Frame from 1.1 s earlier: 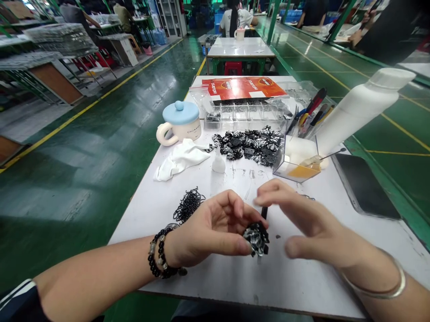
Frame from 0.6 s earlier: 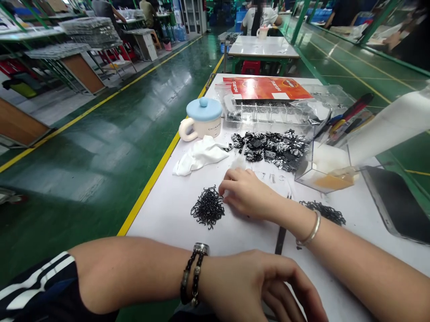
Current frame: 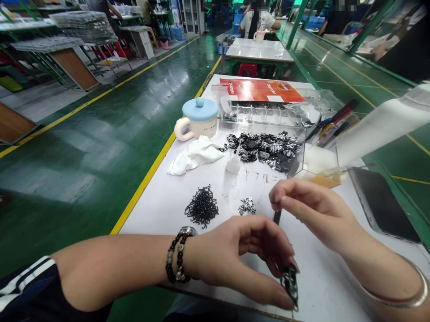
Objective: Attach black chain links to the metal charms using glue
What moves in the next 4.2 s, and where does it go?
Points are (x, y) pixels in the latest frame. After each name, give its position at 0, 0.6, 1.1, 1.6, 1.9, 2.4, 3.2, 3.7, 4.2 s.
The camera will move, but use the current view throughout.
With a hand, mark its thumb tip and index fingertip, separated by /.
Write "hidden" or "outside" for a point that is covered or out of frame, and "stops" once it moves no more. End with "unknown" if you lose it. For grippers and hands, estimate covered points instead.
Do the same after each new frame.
black and silver metal charm: (290, 284) (288, 257) (288, 255) (289, 257) (289, 259) (292, 267) (294, 282) (293, 292) (294, 293)
small black chain link: hidden hidden (311, 221) (296, 245) (293, 247) (294, 254) hidden hidden hidden
left hand: outside/(289, 258) (285, 272)/(292, 239) (286, 262)/(290, 237) (289, 262)/(289, 240) (287, 263)/(286, 242) (291, 281)/(294, 253) (286, 305)/(299, 267) (284, 314)/(296, 284) (292, 315)/(293, 284)
right hand: (278, 199)/(275, 203) (292, 218)/(290, 225) (316, 222)/(318, 234) (304, 244)/(306, 251) (298, 246)/(298, 248) (303, 253)/(304, 256) (303, 278)/(297, 268) (302, 295)/(290, 279) (300, 295)/(295, 281)

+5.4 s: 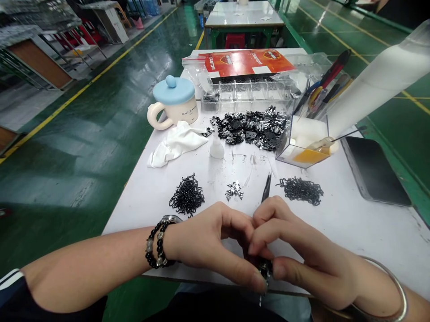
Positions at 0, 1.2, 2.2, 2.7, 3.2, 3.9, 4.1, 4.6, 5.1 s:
black and silver metal charm: (265, 272) (270, 271) (268, 271) (268, 271) (256, 217) (255, 206) (253, 204) (252, 200) (251, 200)
small black chain link: hidden hidden hidden (320, 202) (308, 207) (262, 211) (260, 210) (258, 205) (257, 206)
left hand: (265, 306)/(260, 270) (262, 278)/(268, 253) (258, 272)/(272, 249) (258, 272)/(274, 248) (252, 213)/(263, 206) (254, 203)/(253, 199) (254, 203)/(250, 198) (250, 196)/(252, 199) (252, 199)/(249, 200)
right hand: (269, 275)/(258, 265) (283, 265)/(256, 254) (336, 208)/(330, 204) (332, 206)/(331, 212) (315, 209)/(320, 211) (268, 211)/(273, 218) (265, 210)/(270, 218) (262, 202)/(264, 210) (262, 204)/(263, 212)

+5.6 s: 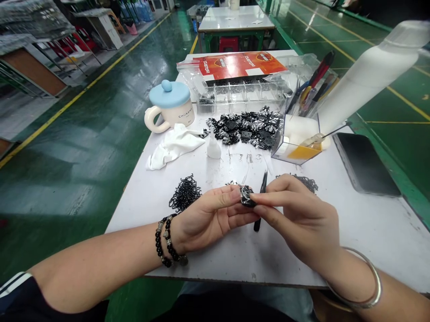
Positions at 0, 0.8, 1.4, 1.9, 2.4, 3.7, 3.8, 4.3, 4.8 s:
black and silver metal charm: (247, 197) (247, 196) (240, 189) (241, 193) (242, 196) (252, 211) (252, 210) (244, 209) (249, 208)
left hand: (245, 192)/(253, 194) (243, 191)/(252, 193) (236, 185)/(245, 187) unknown

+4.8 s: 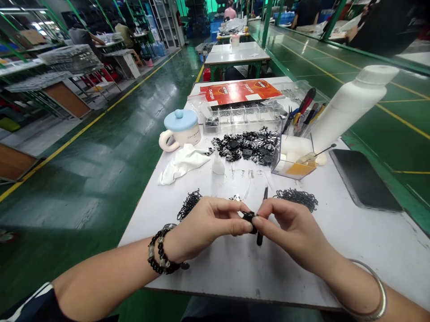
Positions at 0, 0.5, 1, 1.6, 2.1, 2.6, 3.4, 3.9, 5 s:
black and silver metal charm: (250, 221) (249, 222) (245, 217) (247, 220) (247, 227) (252, 230) stops
small white glue bottle: (218, 165) (218, 165) (218, 165) (218, 165) (243, 153) (303, 203) (293, 202) (303, 205) (311, 173)
left hand: (254, 228)/(254, 221) (247, 230)/(251, 217) (242, 226)/(246, 213) (239, 227)/(244, 216) (246, 231)/(248, 224) (248, 233)/(251, 228) stops
right hand: (253, 218)/(263, 230) (249, 219)/(258, 229) (253, 196)/(254, 194) (215, 171)/(219, 167) (241, 146)/(246, 157) (299, 202)/(304, 205) (288, 201)/(296, 207) (302, 205)/(304, 209) (316, 169)/(313, 174)

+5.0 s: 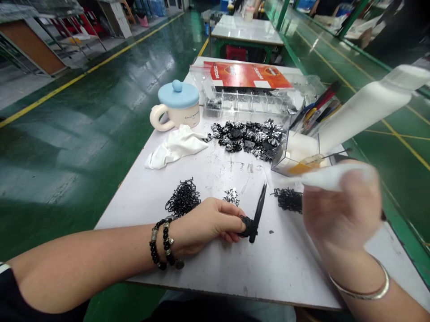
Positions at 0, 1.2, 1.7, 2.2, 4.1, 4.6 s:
small white glue bottle: (334, 177) (226, 162) stops
thin dark applicator stick: (333, 155) (335, 152) (295, 185) (279, 194) hidden (279, 213)
right hand: (337, 173)/(330, 177) (338, 150)/(339, 149) (312, 176)/(325, 174) (287, 185)/(295, 182) unknown

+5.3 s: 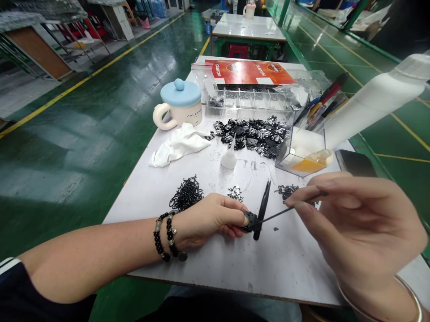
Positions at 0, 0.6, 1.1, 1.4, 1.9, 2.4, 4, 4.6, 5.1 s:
thin dark applicator stick: (289, 209) (286, 200) (284, 200) (284, 200) (292, 200) (289, 208) hidden (332, 147) (332, 147)
right hand: (297, 207)/(329, 188) (299, 197)/(333, 182) (299, 197)/(330, 182) (297, 198)/(329, 181) (303, 197)/(337, 181) (297, 202)/(327, 187) (316, 185)/(332, 161) (254, 227)/(256, 209) (255, 224)/(256, 214)

